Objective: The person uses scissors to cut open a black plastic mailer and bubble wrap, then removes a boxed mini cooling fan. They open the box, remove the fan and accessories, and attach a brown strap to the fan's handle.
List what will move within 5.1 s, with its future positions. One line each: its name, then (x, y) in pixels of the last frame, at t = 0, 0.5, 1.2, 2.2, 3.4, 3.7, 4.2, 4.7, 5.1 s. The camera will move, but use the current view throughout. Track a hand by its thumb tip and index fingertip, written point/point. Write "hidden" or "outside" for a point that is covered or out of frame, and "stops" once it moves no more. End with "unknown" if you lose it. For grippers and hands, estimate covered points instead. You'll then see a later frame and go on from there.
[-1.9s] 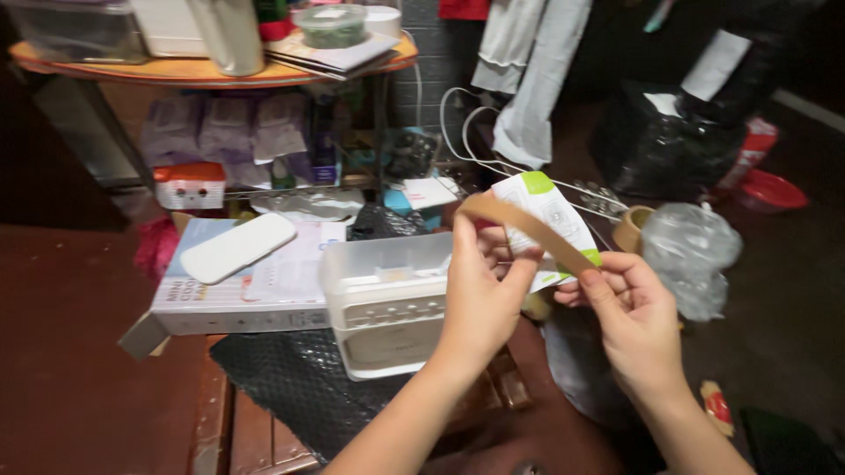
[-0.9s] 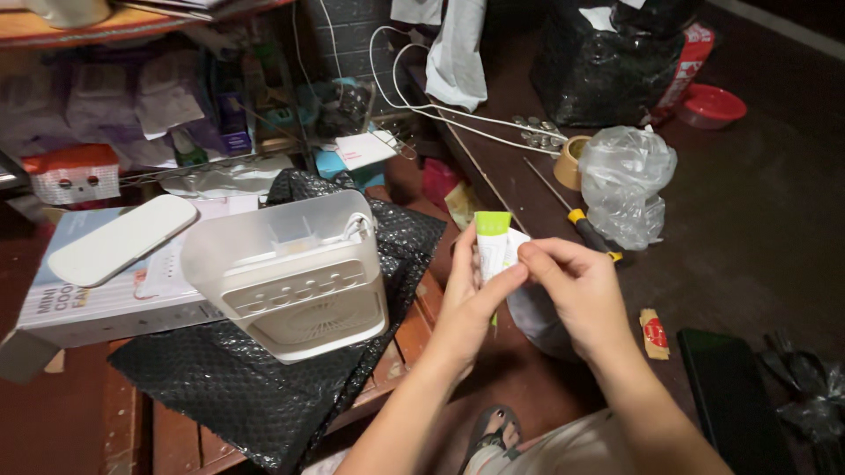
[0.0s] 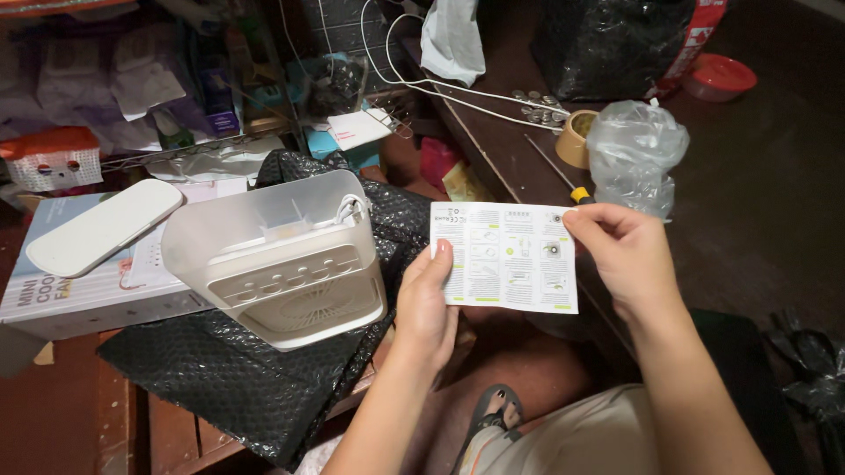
brown leather strap: hidden hidden hidden hidden (755, 148) (654, 225) (652, 208) (634, 204) (636, 195)
white and green instruction leaflet: (504, 257) (532, 239) (508, 244) (507, 244) (547, 236) (555, 236) (569, 229) (560, 226) (551, 225)
clear plastic bag: (634, 158) (634, 158) (634, 158) (634, 158) (634, 158) (774, 238) (734, 281) stops
left hand: (441, 244)/(468, 234) (512, 298)/(490, 232) (477, 235)/(481, 227) (487, 238)/(480, 198) (521, 230)/(523, 207) (533, 225)/(535, 213) (574, 252)/(549, 211) (584, 250)/(555, 203) (554, 254)/(532, 210)
right hand: (569, 219)/(563, 219) (571, 213)/(566, 212) (555, 219)/(547, 216) (541, 231)/(533, 234) (788, 179)/(798, 164) (650, 209)/(664, 187) (604, 239)/(622, 208) (595, 236)/(613, 212) (592, 225)/(610, 203)

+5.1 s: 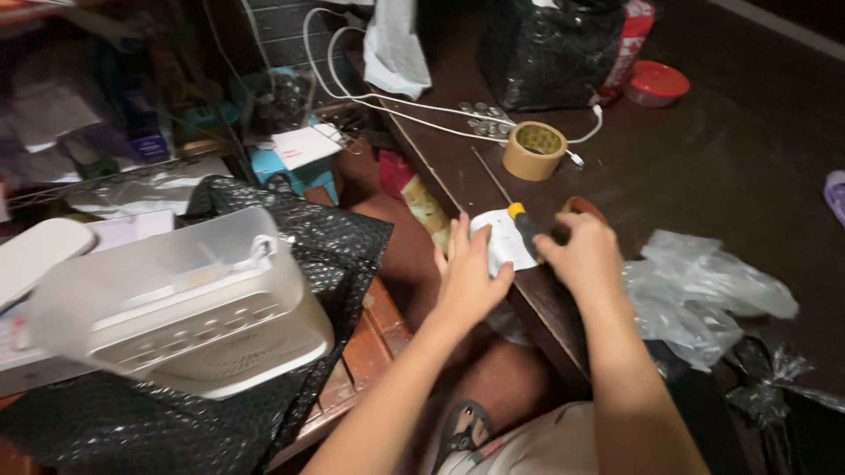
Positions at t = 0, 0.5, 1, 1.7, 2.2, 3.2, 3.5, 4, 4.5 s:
brown leather strap: (584, 207) (399, 216) (271, 263) (202, 188) (183, 194) (10, 226) outside (23, 360) (3, 364)
white and green instruction leaflet: (504, 240) (486, 245) stops
white mini cooling fan: (185, 310) (185, 310) (185, 310) (207, 322) (215, 322) (236, 345) (228, 357) (237, 359) (219, 363)
left hand: (509, 268)/(485, 225) (452, 259)/(465, 251) (316, 265)/(338, 261) (286, 223)/(261, 216) (282, 224)/(267, 227) (131, 237)/(153, 253) (73, 298)/(109, 294) (79, 334)/(113, 324) (68, 345)/(107, 335)
right hand: (544, 238)/(560, 215) (470, 244)/(457, 222) (376, 276)/(361, 266) (326, 231)/(320, 237) (312, 241)/(304, 245) (208, 356)/(219, 246) (185, 391)/(161, 279) (175, 401)/(145, 312) (166, 390)/(146, 313)

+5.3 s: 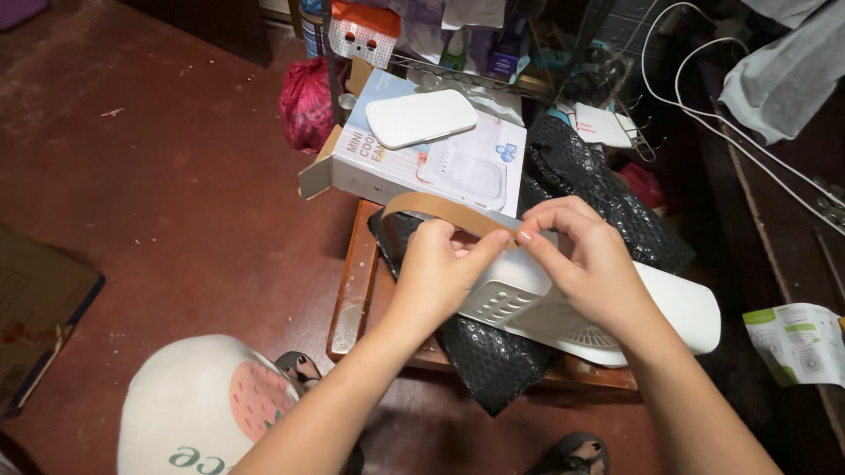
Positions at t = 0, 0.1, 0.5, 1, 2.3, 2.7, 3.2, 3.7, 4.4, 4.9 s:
brown leather strap: (429, 205) (427, 205) (428, 212) (426, 213) (430, 215) (431, 198) (438, 194) (433, 199) (426, 228) (433, 224)
left hand: (502, 238)/(502, 234) (502, 239)/(502, 237) (497, 241)/(495, 237) (497, 245)/(493, 241) (492, 233)/(487, 235) (491, 233)/(483, 233) (491, 234)/(483, 232) (481, 233)/(477, 225) (478, 245)/(476, 231) (495, 254)/(475, 234)
right hand: (524, 238)/(525, 235) (524, 240)/(525, 235) (520, 243)/(525, 240) (519, 249)/(523, 240) (512, 247)/(518, 247) (512, 247)/(516, 246) (507, 240)/(507, 244) (504, 237)/(505, 237) (507, 306)/(507, 237) (503, 311)/(507, 244)

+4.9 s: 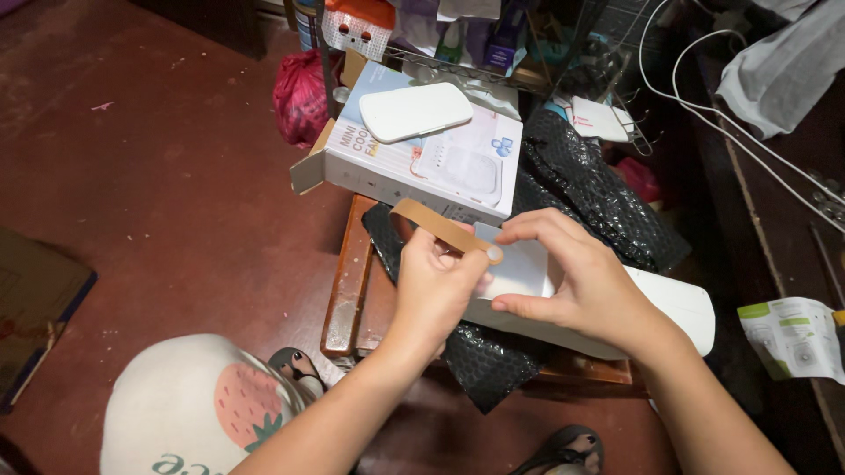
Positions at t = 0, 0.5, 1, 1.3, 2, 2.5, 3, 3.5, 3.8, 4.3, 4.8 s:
brown leather strap: (428, 220) (426, 219) (425, 215) (435, 217) (469, 230) (492, 239) (485, 243) (419, 314) (421, 319) (420, 315) (425, 289)
left hand: (491, 251)/(470, 230) (484, 247)/(471, 230) (470, 240)/(476, 236) (439, 232)/(402, 211) (479, 271)/(485, 240) (478, 276)/(483, 232) (483, 273)/(475, 255) (491, 253)/(463, 231) (485, 257)/(457, 251) (479, 247)/(452, 252) (471, 251)/(461, 257)
right hand: (499, 309)/(503, 241) (498, 311)/(503, 245) (500, 298)/(503, 245) (503, 290)/(508, 238) (502, 286)/(505, 233) (501, 288)/(503, 237) (500, 293)/(501, 243) (500, 300)/(504, 250) (500, 303)/(502, 251) (496, 308)/(497, 257) (490, 317)/(496, 226)

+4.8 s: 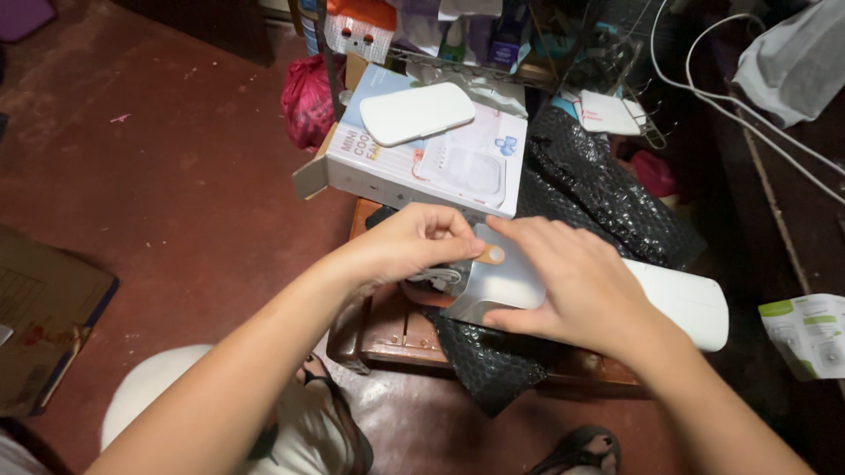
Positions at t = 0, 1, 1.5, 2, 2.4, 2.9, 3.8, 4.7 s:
brown leather strap: (429, 289) (592, 135) (626, 140) (657, 167) (728, 142) (761, 176) (770, 184) (736, 201)
white mini cooling fan: (578, 294) (579, 238) (603, 247) (632, 263) (648, 255) (596, 250) (612, 277) (614, 272)
left hand: (474, 250)/(465, 257) (483, 138)/(482, 139) (528, 168)/(550, 138) (565, 183)/(588, 167) (631, 167)/(652, 95) (683, 207)/(714, 100) (726, 217)/(739, 146) (712, 222)/(746, 137)
right hand: (494, 317)/(498, 225) (659, 247)/(670, 151) (702, 256)/(732, 148) (589, 275)/(615, 229) (681, 228)/(669, 204) (709, 222)/(734, 210) (762, 198)/(740, 178) (762, 210)/(766, 183)

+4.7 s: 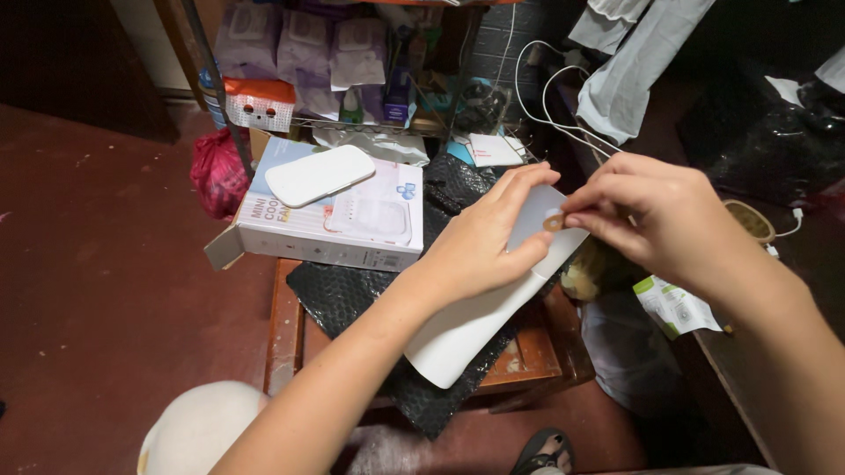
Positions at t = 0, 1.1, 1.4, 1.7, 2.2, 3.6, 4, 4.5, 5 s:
brown leather strap: (560, 222) (561, 222) (563, 221) (593, 247) (609, 178) (690, 207) (609, 258) (574, 279) (733, 195)
white mini cooling fan: (491, 293) (502, 294) (499, 294) (513, 301) (521, 310) (504, 311) (492, 316) (489, 315) (480, 303)
left hand: (547, 240)/(553, 175) (557, 232)/(557, 173) (556, 233)/(561, 175) (573, 247)/(574, 181) (569, 245)/(561, 191) (539, 262)/(557, 224) (533, 276)/(554, 240) (519, 280)/(536, 245) (516, 311)/(478, 263)
right hand: (577, 226)/(573, 206) (574, 227)/(572, 208) (580, 225)/(575, 211) (583, 217)/(573, 197) (634, 221)/(628, 198) (757, 210)/(798, 194) (614, 310)/(615, 291) (541, 348)/(541, 318) outside

